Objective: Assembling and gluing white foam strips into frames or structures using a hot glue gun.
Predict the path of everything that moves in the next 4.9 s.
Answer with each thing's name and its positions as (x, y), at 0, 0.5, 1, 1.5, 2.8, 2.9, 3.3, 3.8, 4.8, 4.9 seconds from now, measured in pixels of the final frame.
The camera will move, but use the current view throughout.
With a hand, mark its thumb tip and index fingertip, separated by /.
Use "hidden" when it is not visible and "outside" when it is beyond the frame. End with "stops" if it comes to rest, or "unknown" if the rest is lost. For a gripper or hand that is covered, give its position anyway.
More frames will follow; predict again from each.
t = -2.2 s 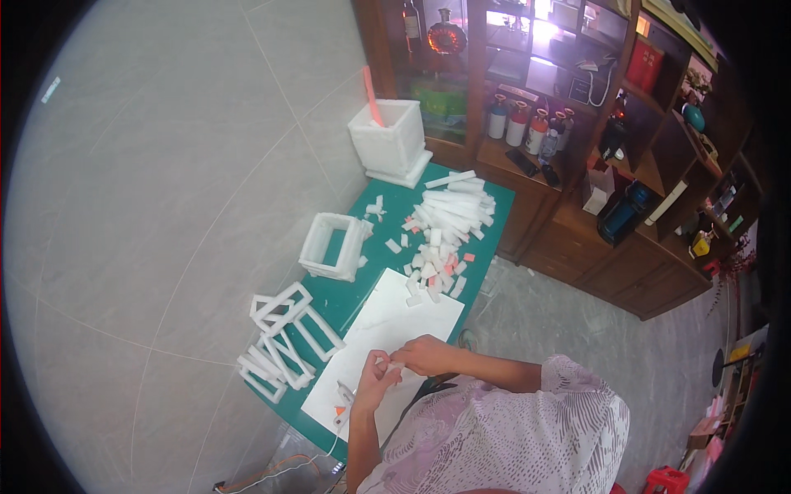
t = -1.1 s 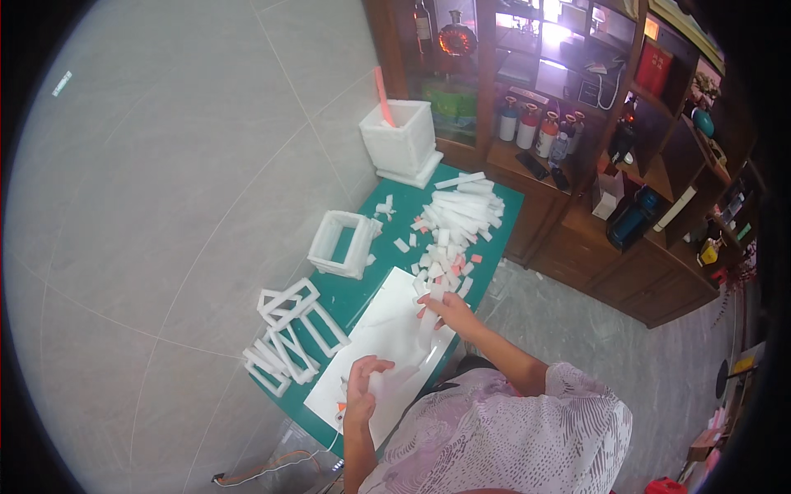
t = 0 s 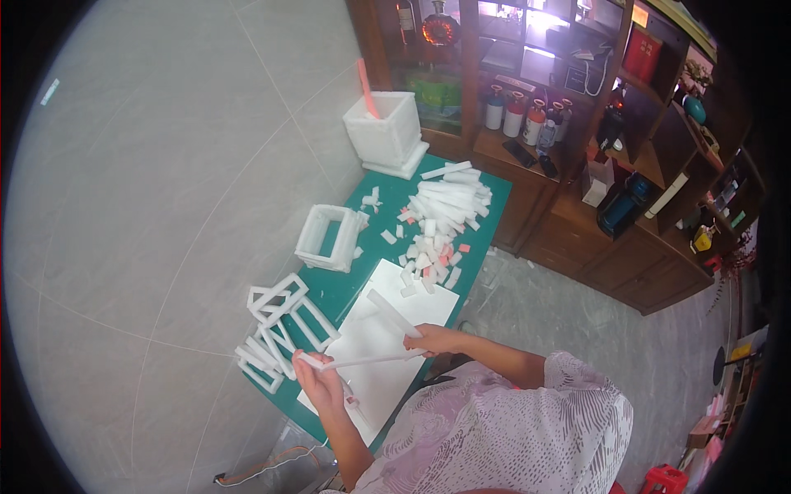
long white foam strip: (394, 314) (405, 317) (394, 300) (400, 284) (441, 235) (442, 238) (456, 223) (488, 201) (514, 154) (513, 155)
long white foam strip: (373, 359) (371, 324) (382, 306) (379, 298) (418, 268) (417, 267) (428, 256) (448, 232) (406, 238) (419, 232)
left hand: (297, 361)/(302, 351) (256, 381)/(257, 372) (411, 347)/(398, 343) (415, 323)/(411, 321) (461, 278)/(454, 274) (460, 278)/(454, 275) (470, 267)/(466, 266) (485, 250)/(482, 249) (445, 251)/(445, 251) (455, 244)/(454, 242)
right hand: (406, 347)/(409, 352) (420, 342)/(421, 345) (399, 329)/(399, 336) (411, 308)/(412, 312) (464, 259)/(454, 263) (467, 262)/(454, 263) (474, 253)/(461, 251) (493, 235)/(487, 227) (511, 182)/(507, 181) (509, 180)/(504, 181)

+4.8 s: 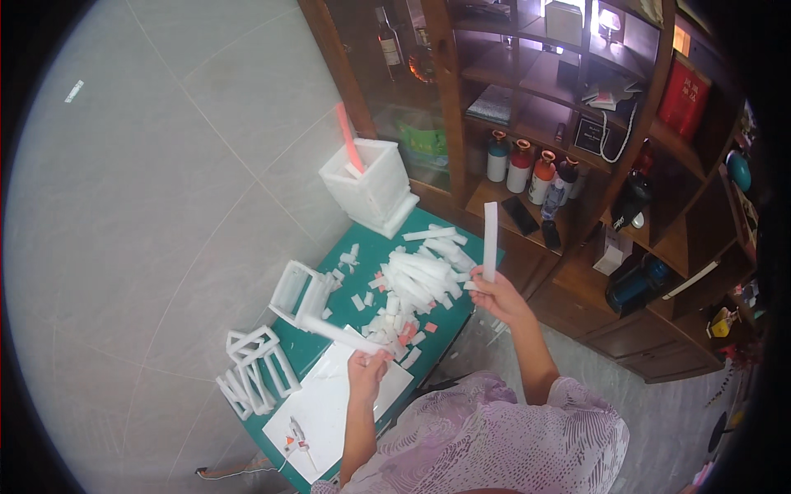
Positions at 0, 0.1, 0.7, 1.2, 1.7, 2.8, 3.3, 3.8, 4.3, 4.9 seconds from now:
long white foam strip: (491, 242) (488, 243) (514, 259) (519, 264) (483, 284) (369, 319) (371, 316) (413, 311) stops
long white foam strip: (342, 335) (356, 329) (392, 318) (385, 265) hidden hidden hidden hidden hidden hidden
short white foam piece: (471, 285) (468, 286) (490, 298) (495, 302) (468, 329) (382, 358) (388, 351) (391, 351) (386, 358) (370, 346)
left hand: (381, 353)/(383, 350) (392, 347)/(394, 343) (413, 338)/(417, 339) (403, 280)/(406, 286) (445, 326)/(447, 319) (378, 362)/(379, 360) (385, 356)/(386, 354) (386, 354)/(384, 349) (375, 356)/(378, 353) (362, 352)/(366, 345)
right hand: (478, 279)/(476, 274) (475, 277)/(471, 275) (497, 289)/(495, 288) (500, 294)/(499, 293) (471, 314)/(467, 317) (381, 343)/(383, 342) (387, 336)/(390, 334) (395, 349)/(393, 351) (396, 353)/(392, 357) (409, 352)/(400, 350)

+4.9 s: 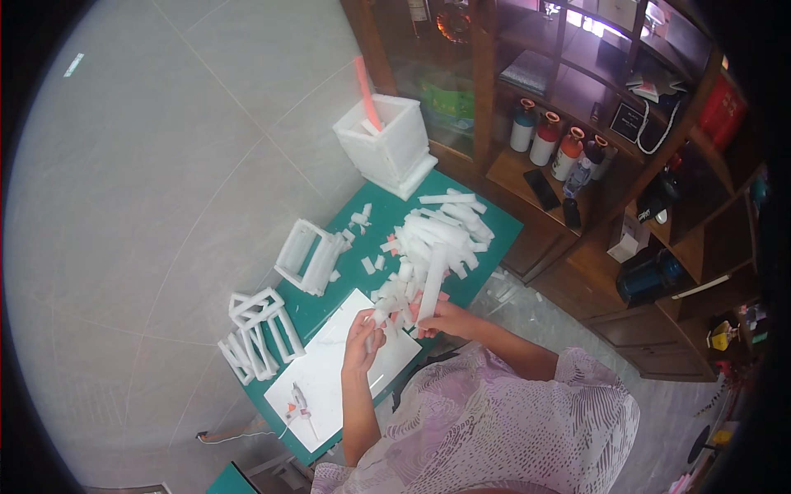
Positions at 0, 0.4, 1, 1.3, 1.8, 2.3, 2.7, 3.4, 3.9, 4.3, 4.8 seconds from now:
long white foam strip: (433, 283) (443, 280) (458, 274) (467, 264) (455, 266) (437, 257) (421, 243) (428, 256) (420, 231) (427, 238) hidden
short white foam piece: (381, 315) (393, 325) (386, 306) hidden hidden hidden hidden hidden hidden hidden hidden
left hand: (372, 322)/(376, 314) (386, 321)/(392, 318) (388, 303)/(379, 289) (387, 325)/(380, 314) (389, 323)/(389, 316) (381, 340)/(383, 335) (374, 358)/(377, 353) unknown
right hand: (421, 324)/(411, 321) (431, 320)/(426, 313) (450, 318)/(445, 299) (455, 304)/(449, 284) (448, 303)/(445, 294) (443, 295)/(441, 288) (439, 276)/(435, 265) (455, 281)/(452, 270) (445, 255)/(441, 238) (442, 261)/(442, 239) (424, 280)/(422, 256)

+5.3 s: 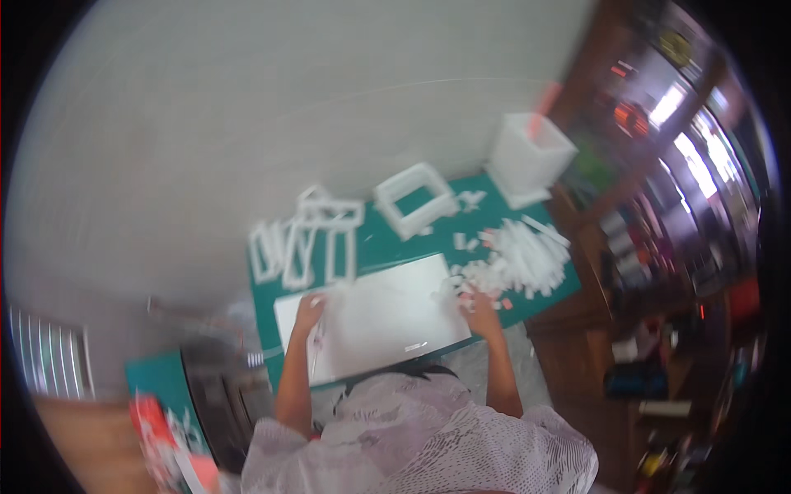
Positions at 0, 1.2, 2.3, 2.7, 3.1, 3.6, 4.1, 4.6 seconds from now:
narrow white foam frame: (298, 251) (309, 262) (417, 328) (437, 320) (416, 349) (398, 342) (370, 369) (358, 373)
left hand: (325, 302)/(323, 295) (325, 306)/(332, 301) (428, 329)/(418, 321) (434, 337)/(430, 332) (403, 345)/(398, 341) (409, 339)/(406, 335) (369, 373)/(366, 373) (349, 370)/(344, 372)
right hand: (464, 309)/(471, 284) (424, 353)/(428, 336) (423, 328)/(411, 320) (444, 309)/(431, 289) (438, 359)/(426, 342) (421, 349)/(420, 344) (374, 372)/(383, 365) (359, 376)/(372, 368)

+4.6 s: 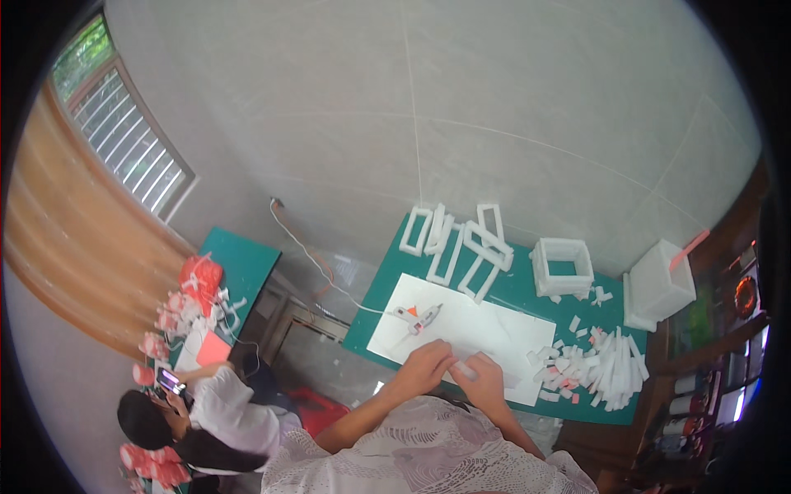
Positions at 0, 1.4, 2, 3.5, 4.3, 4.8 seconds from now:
narrow white foam frame: (460, 367) (471, 307) (480, 305) (519, 333) (635, 378) (597, 353)
left hand: (454, 360)/(448, 359) (438, 353)/(441, 335) (450, 349)/(442, 344) (454, 371)/(450, 362) (424, 375)/(420, 374) (453, 363)/(455, 362)
right hand: (455, 370)/(468, 371) (525, 320)/(512, 335) (466, 355)/(464, 352) (504, 360)/(491, 354) (595, 376)/(594, 368) (571, 370)/(570, 362)

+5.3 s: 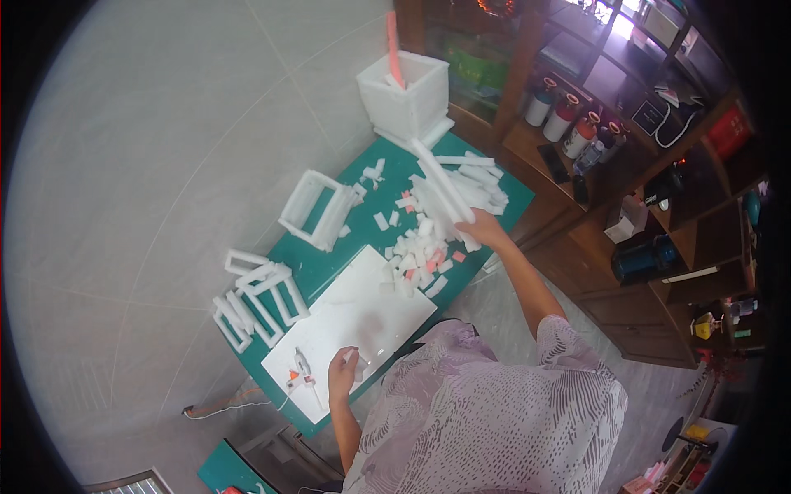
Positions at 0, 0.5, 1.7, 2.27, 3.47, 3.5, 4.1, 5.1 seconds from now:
narrow white foam frame: (445, 191) (451, 162) (464, 187) stops
rectangular white foam frame: (288, 298) (288, 298) (288, 298) (295, 298) (339, 345) (343, 346) (396, 325) (345, 344)
left hand: (357, 354)/(358, 351) (391, 331)/(392, 327) (359, 284)/(352, 277) (325, 320)/(321, 309) (327, 363)/(324, 357) (324, 361)/(322, 357) (323, 327)/(325, 326) (319, 357)/(320, 359)
right hand: (457, 228)/(459, 218) (472, 196)/(474, 186) (450, 265)/(440, 247) (394, 334)/(390, 315) (362, 306)/(361, 289) (361, 307)/(361, 289) (424, 319)/(415, 298) (344, 374)/(347, 372)

